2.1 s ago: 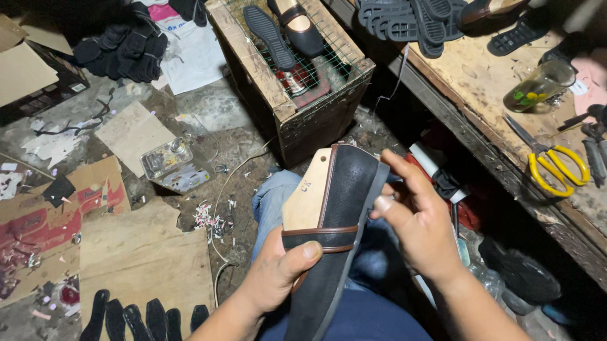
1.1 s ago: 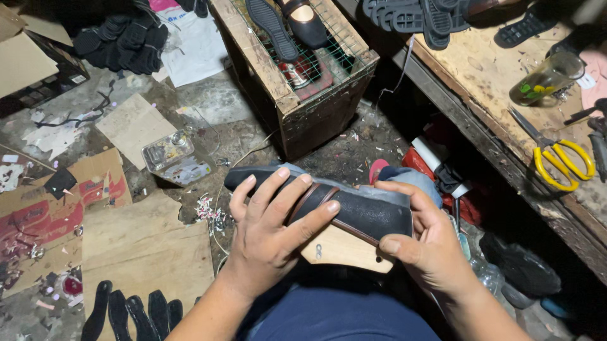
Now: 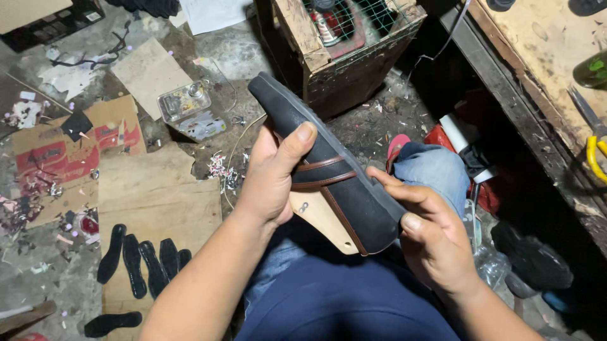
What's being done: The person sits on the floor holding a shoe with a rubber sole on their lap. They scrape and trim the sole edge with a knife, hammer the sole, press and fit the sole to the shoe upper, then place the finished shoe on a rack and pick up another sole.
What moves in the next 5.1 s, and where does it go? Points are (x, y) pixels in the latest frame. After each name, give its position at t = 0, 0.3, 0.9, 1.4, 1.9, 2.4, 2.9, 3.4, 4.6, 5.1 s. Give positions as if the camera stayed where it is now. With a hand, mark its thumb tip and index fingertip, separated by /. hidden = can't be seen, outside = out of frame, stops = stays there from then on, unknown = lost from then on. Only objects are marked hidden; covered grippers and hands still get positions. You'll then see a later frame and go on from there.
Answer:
black strap shoe with ribbed rubber sole on a last: (324, 170) (331, 173) (335, 186) (341, 196) (361, 182) (372, 189) (368, 184) (374, 178) (383, 183) (385, 181)
cobbler's hammer with wooden handle: hidden hidden hidden hidden hidden (455, 258) (430, 230) (432, 214) (437, 242) (435, 238)
left hand: (304, 130)/(303, 118) (307, 122)/(309, 128) (300, 130)/(316, 141) (302, 135)/(330, 153) (350, 195)/(371, 184) (364, 184)/(382, 187) (361, 182)/(376, 184) (368, 175)/(385, 177) (376, 180)/(391, 181) (379, 174)/(392, 176)
right hand: (409, 221)/(386, 194) (416, 207)/(383, 186) (413, 214)/(385, 194) (413, 198)/(386, 186) (408, 255)/(418, 234) (432, 257)/(442, 247) (397, 226)/(417, 231) (397, 212)/(417, 217) (407, 232)/(428, 236) (408, 228)/(424, 232)

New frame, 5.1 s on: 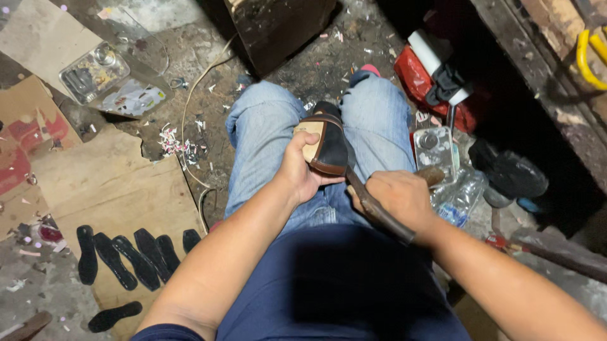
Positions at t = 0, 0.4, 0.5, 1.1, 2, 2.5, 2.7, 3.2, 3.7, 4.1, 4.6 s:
black strap shoe with ribbed rubber sole on a last: (325, 140) (326, 132) (325, 130) (302, 202) (278, 209) (300, 232) (304, 233) (297, 185) (273, 205) (270, 193) (270, 158)
cobbler's hammer with wooden handle: (384, 204) (381, 190) (381, 191) (383, 233) (457, 228) (437, 277) (428, 279) (421, 223) (403, 197) (372, 192) (353, 124)
left hand: (315, 134)/(335, 131) (315, 124)/(337, 123) (315, 123)/(339, 122) (240, 206)/(301, 185) (309, 250)/(310, 167) (324, 256)/(330, 194) (323, 255)/(330, 197) (315, 209)/(329, 158) (300, 156)/(318, 126) (297, 121)/(308, 111) (280, 71)/(294, 75)
right hand: (354, 196)/(372, 198) (349, 191)/(369, 190) (350, 189)/(368, 187) (332, 249)/(337, 183) (392, 238)/(401, 222) (355, 254)/(371, 240) (350, 258)/(380, 253) (348, 217)/(372, 210) (340, 185)/(365, 179) (322, 176)/(348, 168) (313, 131)/(334, 126)

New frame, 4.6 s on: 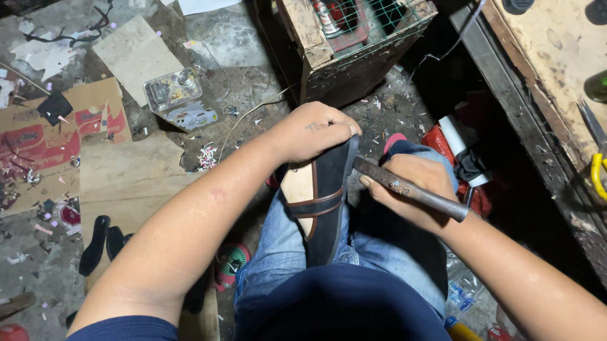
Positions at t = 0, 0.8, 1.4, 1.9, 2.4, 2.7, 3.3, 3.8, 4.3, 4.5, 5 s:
black strap shoe with ribbed rubber sole on a last: (320, 197) (317, 192) (315, 192) (311, 196) (311, 196) (310, 192) (530, 214) (509, 210) (412, 186) (376, 193) (368, 189)
cobbler's hammer with wooden handle: (406, 188) (388, 158) (380, 177) (370, 189) (377, 207) (410, 262) outside outside outside outside hidden
left hand: (348, 133)/(356, 137) (350, 134)/(348, 134) (344, 137)/(342, 137) (344, 139)/(340, 139) (342, 147)/(338, 137) (319, 145)/(321, 111) (423, 263)/(419, 222) (420, 294)/(440, 251) (418, 262)/(420, 190) (355, 222)/(404, 198) (346, 215)/(394, 195)
right hand: (367, 184)/(384, 185) (352, 166)/(370, 166) (349, 178)/(367, 178) (344, 190)/(368, 190) (355, 199)/(368, 198) (403, 265)/(425, 257) (526, 262)/(500, 206) (511, 242)/(491, 200) (481, 307)/(480, 240) (444, 282)/(431, 248) (417, 287)/(414, 249)

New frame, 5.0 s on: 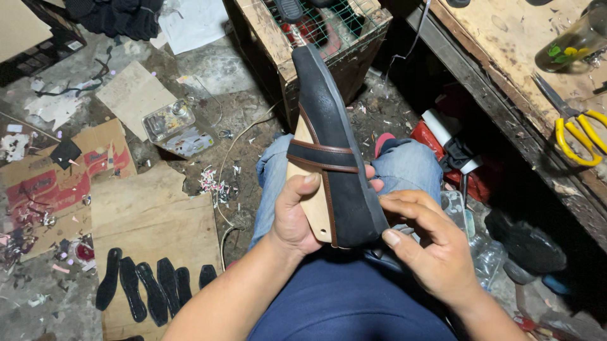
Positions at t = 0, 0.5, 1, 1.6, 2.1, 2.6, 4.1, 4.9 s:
black strap shoe with ribbed rubber sole on a last: (332, 156) (338, 150) (389, 187) (392, 197) (380, 200) (321, 202) (305, 187) (303, 176)
cobbler's hammer with wooden handle: hidden hidden hidden hidden hidden (417, 251) (435, 241) (416, 238)
left hand: (313, 177)/(355, 158) (328, 180)/(353, 162) (353, 227)/(359, 164) (360, 222)/(356, 169) (365, 249)/(357, 169) (355, 237)/(361, 196) (356, 234)/(363, 210) (357, 215)/(359, 185)
right hand: (389, 238)/(383, 205) (387, 229)/(384, 218) (421, 197)/(439, 135) (408, 216)/(424, 165) (376, 198)/(388, 160) (411, 271)/(425, 241) (378, 236)/(405, 239) (365, 217)/(391, 223)

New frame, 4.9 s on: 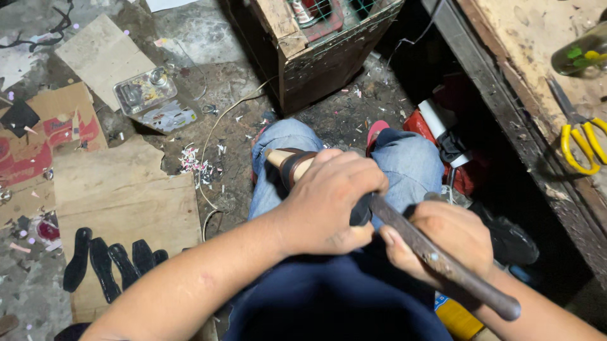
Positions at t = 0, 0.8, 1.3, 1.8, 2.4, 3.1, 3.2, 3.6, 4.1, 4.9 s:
black strap shoe with ribbed rubber sole on a last: (313, 178) (318, 176) (316, 176) (318, 166) (320, 134) (377, 189) (388, 190) (418, 196) (399, 193) (383, 191)
cobbler's hammer with wooden handle: (438, 258) (445, 246) (440, 257) (437, 256) (452, 204) (438, 254) (436, 261) (429, 286) stops
left hand: (370, 225)/(377, 194) (381, 215)/(382, 183) (380, 214)/(382, 182) (373, 198)/(378, 162) (354, 150)/(335, 101) (330, 157)/(340, 115) (331, 154)/(351, 113) (311, 150)/(338, 142) (292, 145)/(320, 152) (294, 141)/(314, 150)
right hand: (383, 231)/(411, 239) (389, 228)/(416, 238) (385, 233)/(414, 243) (381, 222)/(421, 240) (418, 197)/(434, 188) (452, 214)/(411, 211) (478, 222)/(422, 203) (458, 255)/(491, 195) (448, 254)/(470, 194) (499, 209)/(436, 198)

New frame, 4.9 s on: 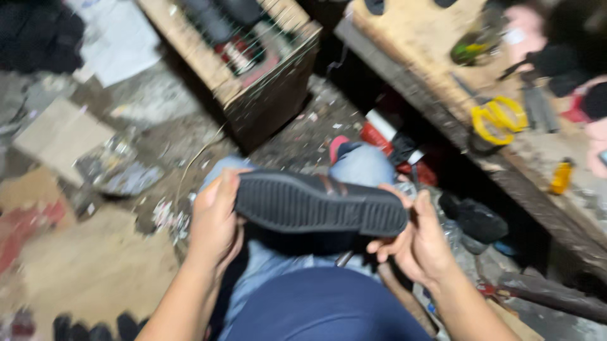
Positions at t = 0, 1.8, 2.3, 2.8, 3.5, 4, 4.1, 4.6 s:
cobbler's hammer with wooden handle: (394, 284) hidden hidden hidden (397, 261) (431, 56) (434, 31) (429, 15)
black shoe with pink underside and no sole: hidden hidden hidden outside (277, 183) (301, 156) (301, 152) (292, 144)
left hand: (228, 177)/(251, 181) (272, 135)/(266, 119) (276, 129)/(270, 113) (289, 127)/(276, 108) (262, 171)/(280, 158) (306, 167)/(308, 137) (306, 166)/(303, 125) (295, 146)/(300, 125)

